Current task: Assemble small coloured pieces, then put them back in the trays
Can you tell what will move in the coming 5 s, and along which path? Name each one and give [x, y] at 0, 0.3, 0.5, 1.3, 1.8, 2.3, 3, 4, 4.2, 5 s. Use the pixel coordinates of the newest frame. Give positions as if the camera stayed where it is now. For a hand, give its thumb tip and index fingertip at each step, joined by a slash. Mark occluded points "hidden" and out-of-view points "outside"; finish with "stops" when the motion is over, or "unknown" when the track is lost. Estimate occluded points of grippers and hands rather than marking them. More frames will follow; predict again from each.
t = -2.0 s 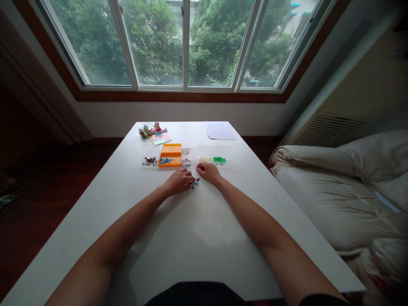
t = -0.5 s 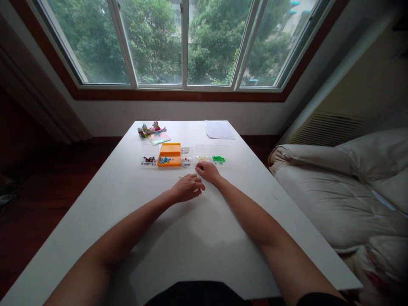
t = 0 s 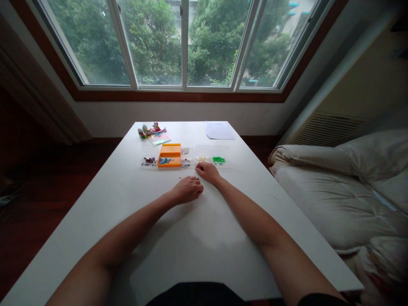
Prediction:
left hand: [199, 193]/[199, 194] [197, 193]/[198, 193] [198, 191]/[197, 191] [192, 183]/[195, 183] [152, 155]/[151, 155] [144, 156]/[145, 158] [146, 162]/[144, 161] [194, 191]/[195, 182] [198, 188]/[196, 180] [193, 180]/[194, 178]

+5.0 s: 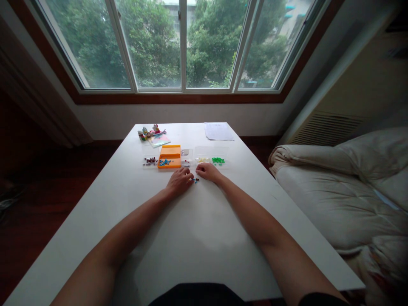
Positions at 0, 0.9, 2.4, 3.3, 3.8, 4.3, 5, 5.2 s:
left hand: [193, 181]/[194, 180] [189, 180]/[194, 180] [186, 177]/[187, 177] [185, 177]/[187, 177] [185, 177]/[187, 177] [185, 177]/[187, 177] [179, 172]/[181, 173] [179, 173]/[181, 174]
right hand: [198, 172]/[198, 173] [198, 180]/[199, 178] [196, 183]/[200, 180] [200, 178]/[197, 178] [201, 178]/[199, 179] [198, 180]/[196, 181] [194, 181]/[192, 184] [194, 181]/[192, 183]

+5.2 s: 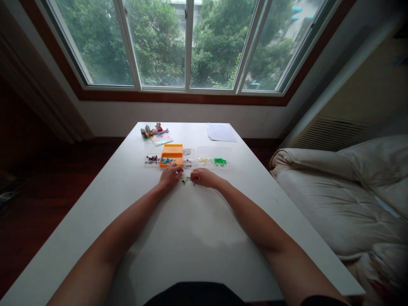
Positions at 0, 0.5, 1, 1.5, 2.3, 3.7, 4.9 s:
left hand: [181, 172]/[183, 173] [184, 174]/[185, 175] [184, 175]/[185, 175] [193, 186]/[191, 176] [187, 180]/[188, 176] [191, 168]/[193, 169] [181, 169]/[183, 170]
right hand: [196, 180]/[194, 183] [201, 168]/[199, 169] [207, 164]/[206, 164] [202, 183]/[201, 177] [200, 172]/[196, 173] [204, 167]/[200, 167] [195, 177]/[196, 177]

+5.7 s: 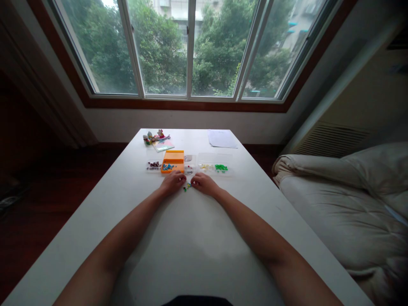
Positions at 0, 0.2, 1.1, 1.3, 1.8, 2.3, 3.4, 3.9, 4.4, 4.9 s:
left hand: [184, 181]/[186, 181] [185, 182]/[188, 183] [183, 177]/[185, 177] [175, 170]/[175, 168] [169, 167]/[171, 164] [182, 178]/[183, 179] [182, 178]/[184, 179] [189, 187]/[191, 186] [185, 182]/[187, 182] [184, 179]/[185, 179]
right hand: [193, 185]/[192, 185] [195, 182]/[193, 182] [199, 179]/[196, 180] [199, 179]/[196, 180] [199, 180]/[196, 180] [192, 186]/[191, 184] [185, 193]/[184, 191] [221, 164]/[220, 162] [192, 187]/[191, 187] [190, 188]/[186, 184]

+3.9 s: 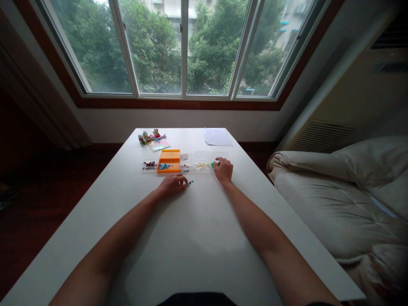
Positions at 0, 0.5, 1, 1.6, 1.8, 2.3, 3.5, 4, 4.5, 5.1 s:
left hand: [185, 186]/[187, 184] [181, 181]/[183, 181] [180, 178]/[182, 178] [179, 178]/[181, 178] [180, 178]/[182, 178] [180, 178]/[182, 179] [188, 185]/[190, 186] [188, 185]/[192, 185] [188, 185]/[193, 184] [172, 170]/[176, 168]
right hand: [216, 162]/[216, 161] [188, 185]/[187, 186] [186, 186]/[182, 183] [188, 181]/[186, 181] [194, 178]/[192, 178] [192, 181]/[191, 181] [207, 167]/[204, 166] [208, 166]/[205, 166] [207, 168]/[204, 167] [204, 169]/[202, 169]

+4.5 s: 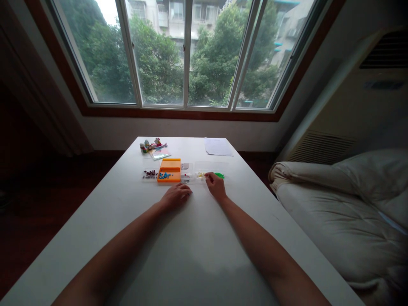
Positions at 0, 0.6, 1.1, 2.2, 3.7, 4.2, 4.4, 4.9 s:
left hand: [188, 196]/[193, 195] [172, 179]/[176, 177] [151, 174]/[154, 170] [168, 180]/[170, 179] [182, 190]/[186, 187] [185, 187]/[186, 186] [185, 188]/[186, 187] [172, 179]/[173, 180]
right hand: [207, 178]/[205, 177] [205, 180]/[202, 179] [201, 184]/[198, 184] [215, 175]/[214, 175] [207, 177]/[206, 176] [188, 188]/[189, 185] [188, 188]/[189, 184] [192, 189]/[189, 190]

